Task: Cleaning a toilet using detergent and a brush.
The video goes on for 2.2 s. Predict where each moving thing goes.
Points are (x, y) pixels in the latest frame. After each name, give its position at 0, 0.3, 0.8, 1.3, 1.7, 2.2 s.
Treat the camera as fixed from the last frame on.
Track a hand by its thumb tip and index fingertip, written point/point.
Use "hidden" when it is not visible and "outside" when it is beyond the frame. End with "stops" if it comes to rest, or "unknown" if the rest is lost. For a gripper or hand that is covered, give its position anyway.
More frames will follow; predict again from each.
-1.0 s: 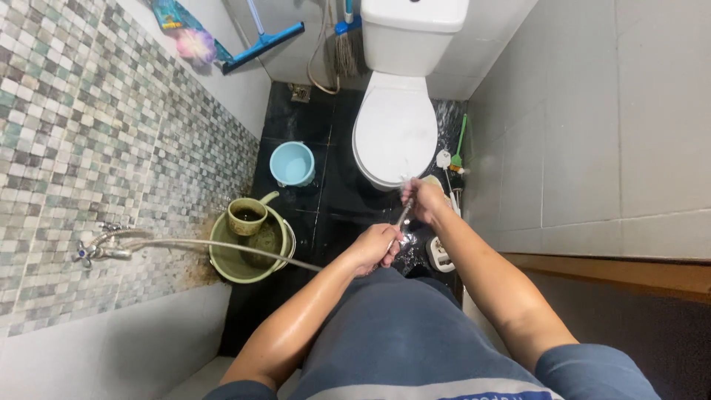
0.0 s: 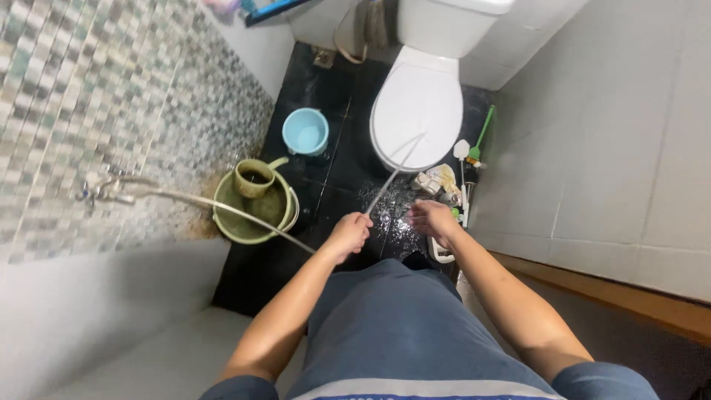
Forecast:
grey flexible water hose: (256, 220) (220, 217) (172, 192) (139, 167) (157, 177) (187, 178)
left hand: (366, 218)/(370, 226) (345, 225)/(349, 234) (278, 230)/(279, 235) (219, 197)/(217, 196) (233, 197)/(221, 198) (342, 203)/(342, 203)
right hand: (418, 200)/(413, 208) (393, 190)/(387, 196) (312, 197)/(318, 209) (318, 192)/(322, 202) (330, 209)/(332, 219) (363, 202)/(362, 210)

